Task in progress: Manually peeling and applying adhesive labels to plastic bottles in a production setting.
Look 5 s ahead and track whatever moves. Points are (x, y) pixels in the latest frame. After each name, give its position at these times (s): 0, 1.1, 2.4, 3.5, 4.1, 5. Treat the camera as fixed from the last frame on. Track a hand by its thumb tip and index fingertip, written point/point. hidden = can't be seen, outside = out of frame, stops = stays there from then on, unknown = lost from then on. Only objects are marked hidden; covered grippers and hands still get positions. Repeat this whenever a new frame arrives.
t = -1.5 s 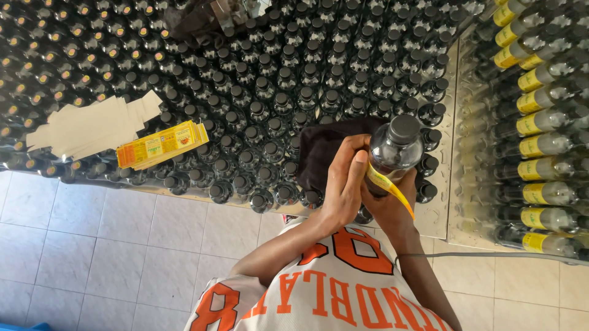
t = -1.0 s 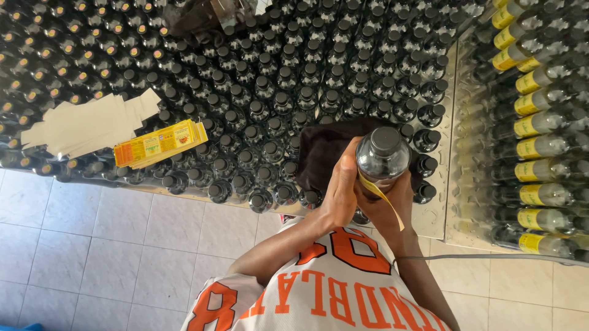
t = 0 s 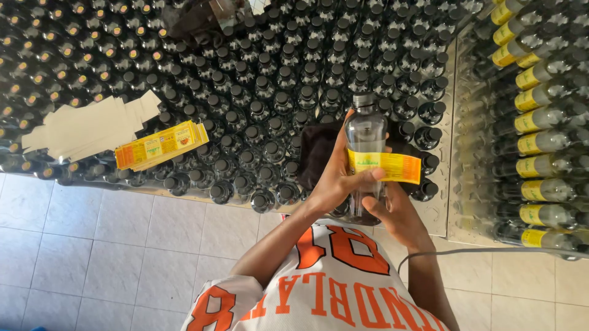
clear plastic bottle with black cap and yellow label: (366, 158) (362, 162) (379, 159) (427, 160) (502, 203) (508, 77)
left hand: (383, 175)/(352, 110) (389, 178)/(369, 149) (411, 166)/(392, 134) (436, 206)/(422, 157) (469, 222)/(489, 173) (373, 183)/(357, 153)
right hand: (358, 201)/(365, 165) (353, 201)/(401, 163) (386, 184)/(431, 178) (449, 215)/(453, 172) (557, 211)/(565, 199) (519, 64)/(531, 57)

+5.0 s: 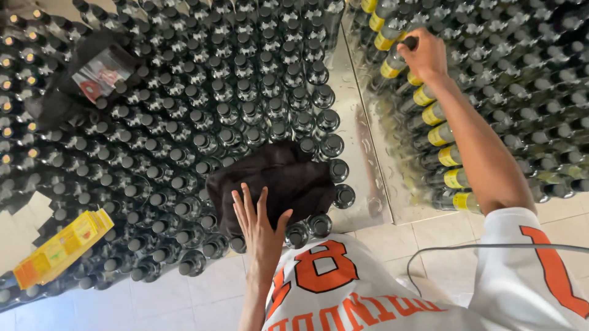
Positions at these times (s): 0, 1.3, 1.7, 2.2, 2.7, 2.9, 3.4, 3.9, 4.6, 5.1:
clear plastic bottle with black cap: hidden hidden hidden hidden hidden hidden (337, 12) (346, 15) (309, 158) (271, 189)
left hand: (291, 211)/(266, 188) (292, 213)/(327, 168) (320, 264)/(328, 182) (228, 193)/(266, 141) (337, 231)/(329, 168) (318, 219)/(327, 186) (241, 213)/(253, 203) (231, 211)/(239, 201) (239, 209)/(228, 193) (240, 217)/(231, 200)
right hand: (398, 46)/(406, 37) (286, 215)/(293, 137) (354, 180)/(305, 140) (277, 282)/(260, 202) (312, 164)/(310, 101) (320, 104)/(316, 75) (340, 16)/outside (340, 16)/outside (326, 130)/(332, 110) (264, 154)/(271, 140)

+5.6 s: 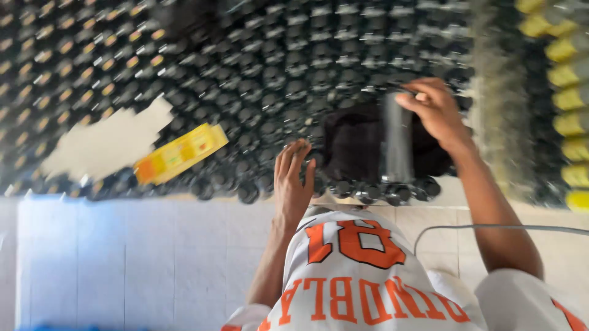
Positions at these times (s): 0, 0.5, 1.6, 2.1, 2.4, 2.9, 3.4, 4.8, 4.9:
yellow adhesive label: hidden (173, 157) (412, 149) (415, 166) (416, 163) (424, 167) (382, 153) (407, 158) (404, 161)
white label backing paper: hidden hidden hidden hidden hidden hidden (375, 151) (395, 162) (382, 150)
left hand: (312, 161)/(309, 146) (202, 160)/(194, 147) (399, 164)/(395, 149) (397, 159)/(392, 149) (399, 155)/(393, 147) (406, 160)/(411, 146) (348, 131)/(335, 111) (393, 154)/(415, 143) (367, 148)/(385, 148)
right hand: (399, 99)/(402, 89) (416, 102)/(417, 87) (395, 158)/(423, 128) (397, 166)/(406, 147) (403, 165)/(412, 146) (421, 153)/(424, 145) (433, 176)/(430, 164) (420, 163)/(412, 158) (423, 160)/(414, 153)

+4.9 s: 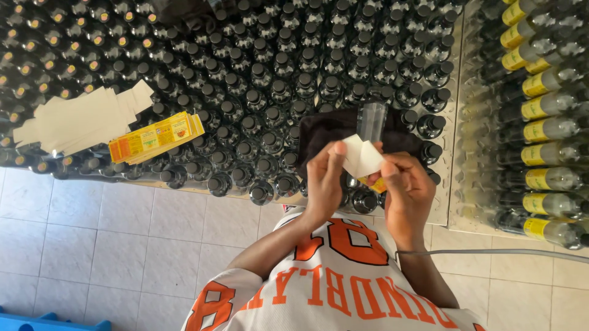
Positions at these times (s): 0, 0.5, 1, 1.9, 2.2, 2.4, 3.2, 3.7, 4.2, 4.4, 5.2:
yellow adhesive label: (371, 165) (389, 137) (437, 142) (381, 147) (368, 147) (356, 153) (371, 161) (373, 136) stops
white label backing paper: (355, 154) (252, 120) (58, 125) (78, 117) stops
left hand: (338, 150)/(356, 152) (200, 118)/(213, 100) (23, 132)/(28, 118) (374, 178)/(368, 140) (348, 153)/(340, 129) (340, 151)/(332, 136) (353, 158)/(338, 142) (355, 135)/(331, 115) (359, 131)/(334, 111) stops
right hand: (386, 165)/(380, 159) (435, 150)/(438, 148) (474, 151)/(472, 153) (412, 181)/(406, 161) (382, 194)/(373, 180) (363, 199)/(353, 189) (390, 164)/(388, 165) (386, 132)/(389, 137) stops

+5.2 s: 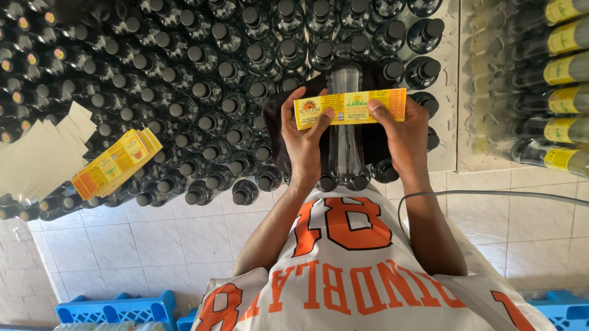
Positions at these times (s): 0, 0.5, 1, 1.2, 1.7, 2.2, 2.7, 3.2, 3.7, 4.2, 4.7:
clear plastic bottle with black cap: (346, 118) (346, 118) (346, 118) (346, 118) (345, 116) (373, 136) (383, 141) (394, 151) (360, 153) (356, 151) (336, 160)
yellow adhesive label: (350, 109) (349, 111) (347, 109) (346, 107) (353, 107) (371, 143) (380, 145) (380, 158) (359, 165) (359, 162) (347, 173)
left hand: (330, 111)/(302, 89) (330, 113)/(301, 90) (331, 112)/(302, 90) (331, 110)/(301, 88) (338, 112)/(298, 85) (352, 166)/(283, 103) (310, 187)/(263, 164) (347, 187)/(345, 176) (327, 170)/(330, 139) (375, 195)/(350, 113) (321, 179)/(341, 117)
right hand: (363, 100)/(371, 103) (364, 101)/(372, 105) (362, 104)/(371, 108) (359, 101)/(370, 106) (364, 100)/(373, 102) (367, 189)/(354, 123) (341, 181)/(345, 130) (346, 151)/(357, 127) (334, 150)/(368, 124) (336, 153)/(369, 120) (321, 160)/(362, 133)

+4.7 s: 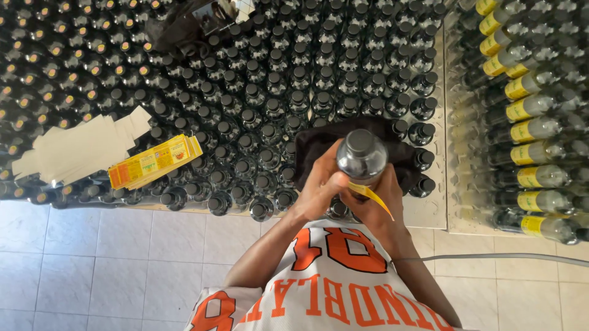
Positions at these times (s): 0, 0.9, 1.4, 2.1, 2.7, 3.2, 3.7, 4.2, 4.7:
clear plastic bottle with black cap: (361, 167) (349, 163) (351, 158) (357, 153) (368, 154) (380, 150) (436, 177) (512, 187) (514, 91)
yellow adhesive label: (363, 189) (355, 170) (353, 171) (358, 162) (369, 160) (383, 158) (417, 183) (484, 185) (502, 97)
left hand: (350, 177)/(366, 140) (372, 183)/(352, 135) (382, 191)/(357, 149) (388, 176)/(368, 141) (403, 167)/(387, 133) (424, 196)/(403, 155) (435, 206)/(423, 161) (473, 209)/(480, 155) (385, 177)/(365, 146)
right hand: (338, 183)/(373, 167) (349, 202)/(347, 176) (344, 201)/(376, 148) (350, 190)/(398, 156) (369, 179)/(420, 162) (395, 177)/(440, 156) (506, 211)/(524, 170) (555, 193)/(565, 181) (520, 82)/(533, 76)

